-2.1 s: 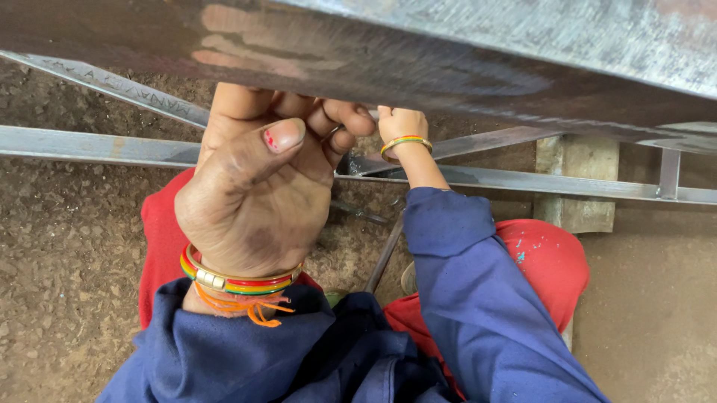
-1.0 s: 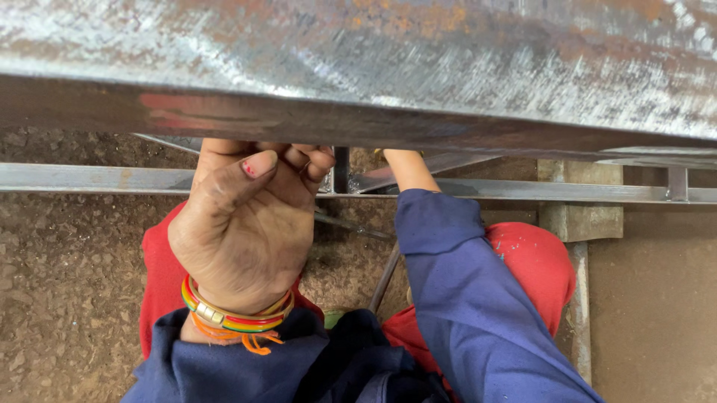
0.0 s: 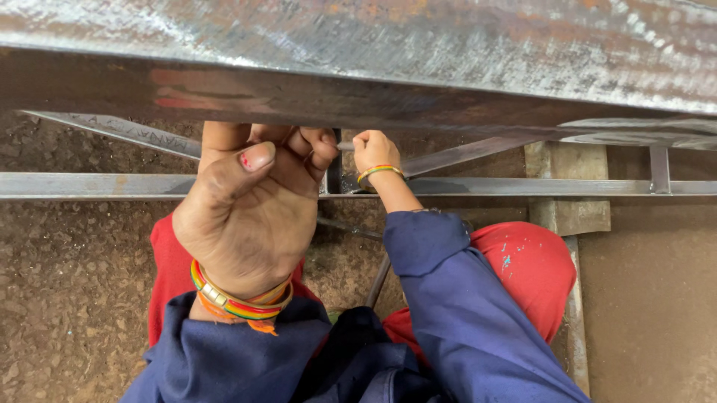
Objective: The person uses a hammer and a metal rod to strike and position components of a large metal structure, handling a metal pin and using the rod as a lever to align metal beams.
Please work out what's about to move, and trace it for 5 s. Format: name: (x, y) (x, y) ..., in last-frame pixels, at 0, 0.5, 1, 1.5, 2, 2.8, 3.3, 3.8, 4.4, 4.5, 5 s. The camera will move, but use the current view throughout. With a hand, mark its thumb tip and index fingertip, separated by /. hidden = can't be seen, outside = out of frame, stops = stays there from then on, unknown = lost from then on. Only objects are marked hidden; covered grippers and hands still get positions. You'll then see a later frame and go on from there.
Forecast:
metal-handled hammer: (380, 280) (380, 280) (380, 280) (380, 280) (380, 280) (380, 280) (380, 280) (380, 280) (418, 275) (415, 276) (437, 289)
long metal chisel rod: (347, 227) (347, 227) (347, 227) (347, 227) (347, 227) (347, 227) (347, 227) (347, 227) (348, 241) (342, 238) (343, 249)
short metal pin: (347, 146) (360, 195) (350, 192) (342, 190) (334, 187) (401, 234) (433, 257) (422, 272) (427, 268) (422, 271) (420, 281)
left hand: (252, 155)/(263, 102) (290, 155)/(296, 133) (396, 215)/(406, 202) (425, 240)/(423, 224) (436, 258)/(435, 237) (435, 239)/(432, 220) (390, 235)/(384, 218) (349, 222)/(341, 214) (315, 245)/(319, 222) (310, 244)/(313, 223) (322, 248)/(319, 242)
right hand: (358, 137)/(362, 138) (378, 176)/(384, 176) (382, 236)/(390, 229) (365, 223)/(370, 221) (352, 201)/(358, 196) (411, 232)/(419, 228) (430, 262)/(431, 260) (371, 259)/(372, 272) (397, 262)/(393, 267) (390, 270)/(387, 274) (369, 259)/(365, 261)

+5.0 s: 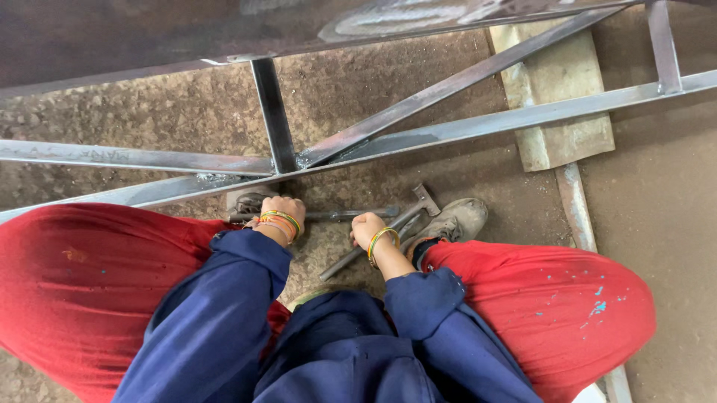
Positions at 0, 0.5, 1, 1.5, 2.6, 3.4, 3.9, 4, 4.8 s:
long metal chisel rod: (319, 215) (357, 219) (287, 210) (283, 128) (294, 124) (300, 148) (339, 127) (352, 126) (321, 139)
left hand: (297, 218)/(295, 213) (342, 264)/(337, 248) (286, 262)/(298, 272) (296, 157)/(305, 170) (307, 158)/(319, 170) (311, 186)/(329, 205) (329, 169)/(342, 189) (333, 172)/(345, 189) (330, 182)/(344, 177)
right hand: (355, 222)/(353, 225) (361, 205)/(355, 208) (282, 218)/(282, 222) (290, 137)/(289, 158) (293, 129)/(290, 146) (296, 153)/(299, 173) (334, 132)/(335, 151) (339, 128)/(344, 143) (314, 146)/(327, 155)

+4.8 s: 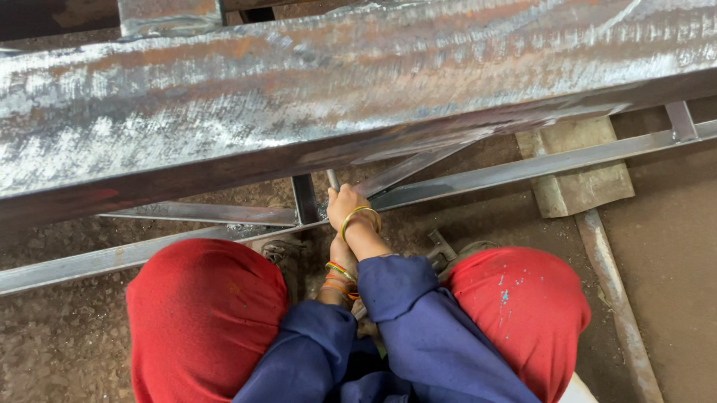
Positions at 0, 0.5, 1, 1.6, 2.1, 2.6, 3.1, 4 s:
long metal chisel rod: (335, 185) (334, 190) (338, 192) (344, 195) (356, 191) (368, 187) (347, 187) (316, 181)
left hand: (342, 224)/(356, 218) (343, 227)/(356, 224) (345, 227)/(357, 224) (346, 228)/(359, 226) (348, 200)/(362, 200) (367, 218)/(378, 221) (354, 221)/(366, 216) (336, 219)/(347, 232)
right hand: (328, 192)/(340, 199) (328, 196)/(341, 203) (332, 191)/(341, 201) (336, 198)/(349, 195) (340, 199)/(349, 205) (361, 185)/(371, 189) (342, 189)/(352, 192) (317, 192)/(315, 205)

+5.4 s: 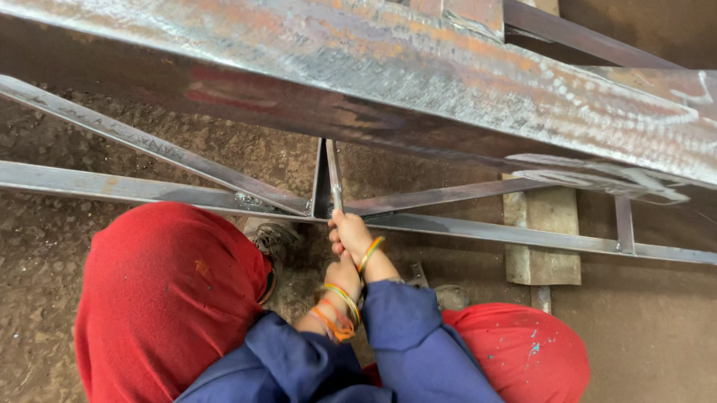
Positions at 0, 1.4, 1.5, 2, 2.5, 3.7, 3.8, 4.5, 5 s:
long metal chisel rod: (337, 196) (322, 212) (312, 197) (304, 177) (301, 180) (325, 179) (318, 178) (327, 179) (325, 178)
left hand: (347, 249)/(349, 266) (339, 264)/(341, 263) (327, 248)/(329, 247) (303, 221)/(315, 233) (306, 220)/(317, 235) (320, 226)/(324, 235) (321, 227)/(325, 234) (323, 226)/(329, 237) (324, 220)/(331, 233)
right hand: (337, 210)/(333, 225) (323, 237)/(317, 239) (310, 222)/(306, 225) (296, 196)/(298, 203) (295, 193)/(297, 200) (318, 199)/(318, 206) stops

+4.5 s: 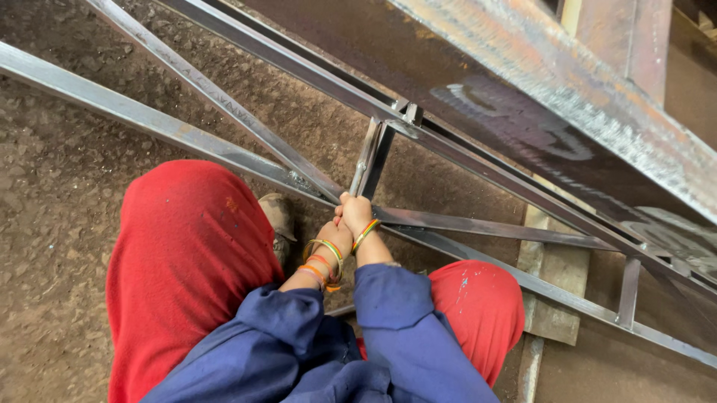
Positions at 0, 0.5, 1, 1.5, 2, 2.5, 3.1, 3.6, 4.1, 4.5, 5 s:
metal-handled hammer: (343, 310) (343, 310) (343, 310) (370, 299) (376, 310) (396, 308) (409, 330) (399, 309) (416, 303) stops
long metal chisel rod: (358, 176) (357, 175) (352, 165) (347, 175) (345, 189) (347, 170) (356, 169) (348, 168) (345, 166) stops
left hand: (343, 218)/(342, 230) (345, 213)/(344, 227) (342, 193)/(349, 206) (334, 192)/(343, 205) (331, 203)/(339, 220) (338, 187)/(347, 202) (353, 180)/(360, 192) (343, 175)/(350, 188) (337, 178)/(342, 195) (337, 179)/(339, 195) (334, 179)/(335, 193)
right hand: (343, 194)/(341, 201) (344, 190)/(341, 199) (382, 257)/(382, 261) (379, 278)/(376, 286) (384, 271)/(382, 279) (407, 272)/(403, 279) (383, 304)/(404, 292) (379, 295)/(396, 282) (389, 291)/(407, 282) stops

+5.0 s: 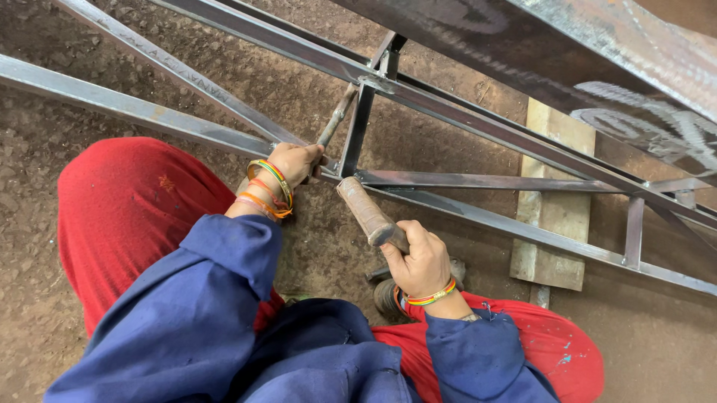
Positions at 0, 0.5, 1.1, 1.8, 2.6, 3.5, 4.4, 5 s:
metal-handled hammer: (390, 232) (388, 227) (383, 223) (376, 220) (366, 212) (372, 200) (326, 162) (333, 161)
long metal chisel rod: (327, 132) (326, 128) (324, 125) (327, 127) (328, 126) (320, 114) (306, 115) (300, 120)
left hand: (320, 145)/(324, 159) (319, 140)/(321, 156) (320, 132)/(322, 151) (321, 135)/(324, 152) (324, 134)/(328, 151) (312, 118)/(316, 138) (305, 97)/(302, 99) (293, 98)/(295, 104)
right hand: (379, 240)/(396, 229) (381, 234)/(396, 224) (375, 233)/(393, 223) (370, 231)/(388, 220) (360, 225)/(377, 213) (365, 216)/(380, 205) (324, 180)/(341, 172) (330, 184)/(346, 177)

